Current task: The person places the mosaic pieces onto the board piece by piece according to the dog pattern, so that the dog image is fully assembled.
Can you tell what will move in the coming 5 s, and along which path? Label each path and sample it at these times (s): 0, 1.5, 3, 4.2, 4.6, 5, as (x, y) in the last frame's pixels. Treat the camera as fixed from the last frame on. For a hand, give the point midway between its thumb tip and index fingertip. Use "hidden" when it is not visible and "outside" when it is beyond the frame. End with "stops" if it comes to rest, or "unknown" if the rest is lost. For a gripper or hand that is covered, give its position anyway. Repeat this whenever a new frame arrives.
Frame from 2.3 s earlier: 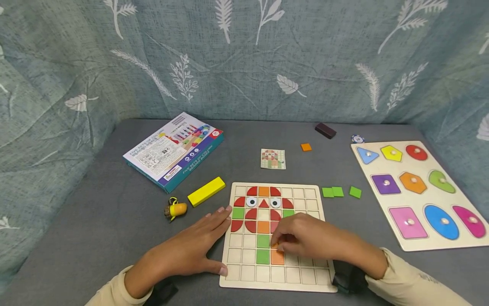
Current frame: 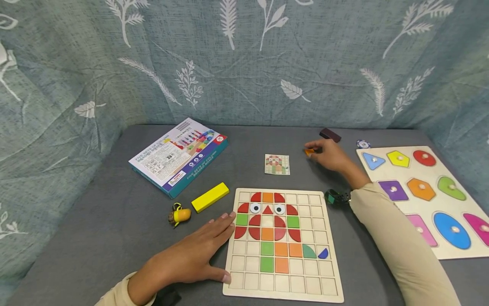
orange square tile: (309, 152) (308, 163) (297, 219) (296, 263) stops
right hand: (296, 151) (295, 161) (285, 214) (281, 255) stops

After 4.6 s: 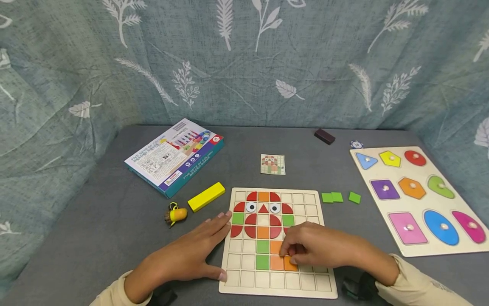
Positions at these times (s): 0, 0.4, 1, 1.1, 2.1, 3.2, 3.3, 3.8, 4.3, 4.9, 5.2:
green square tile: (327, 198) (327, 198) (327, 198) (327, 198) hidden (326, 196) (327, 196) (325, 195) (320, 202) (314, 218) (312, 228)
right hand: (276, 254) (276, 252) (279, 257) (279, 255) (303, 194) (311, 195) (311, 195) (312, 191) (308, 197) (301, 213) (298, 224)

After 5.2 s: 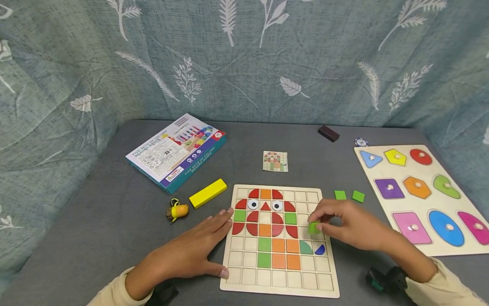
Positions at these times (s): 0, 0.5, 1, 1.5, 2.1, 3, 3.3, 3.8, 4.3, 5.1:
green square tile: (314, 228) (310, 247) (309, 260) stops
right hand: (300, 223) (296, 241) (294, 255) (292, 258) (293, 256) (305, 221) (314, 207) (324, 194) (324, 193) (321, 199)

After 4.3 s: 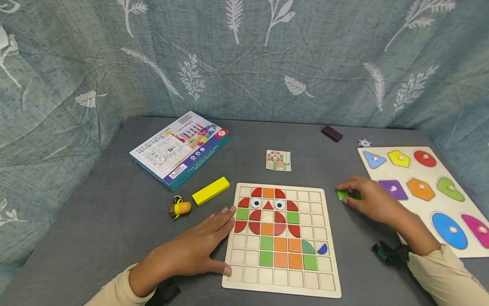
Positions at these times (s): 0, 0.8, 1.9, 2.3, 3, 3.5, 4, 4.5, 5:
green square tile: (343, 196) (340, 201) (303, 228) (290, 243) (270, 270) (265, 272) stops
right hand: (327, 193) (324, 199) (288, 224) (274, 238) (259, 262) (252, 264) (253, 265) (272, 234) (302, 207)

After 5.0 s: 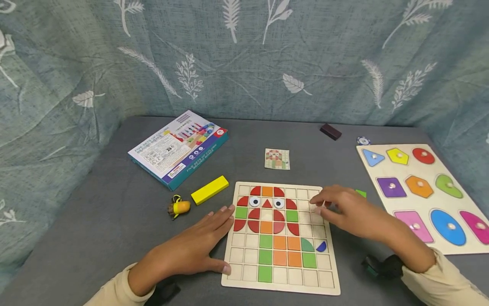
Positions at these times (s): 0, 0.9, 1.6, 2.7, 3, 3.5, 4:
green square tile: (361, 194) (361, 194) (363, 194) (328, 226) (324, 234) (312, 257) hidden
right hand: (301, 205) (342, 191) (345, 191) (313, 221) (308, 229) (297, 252) unknown

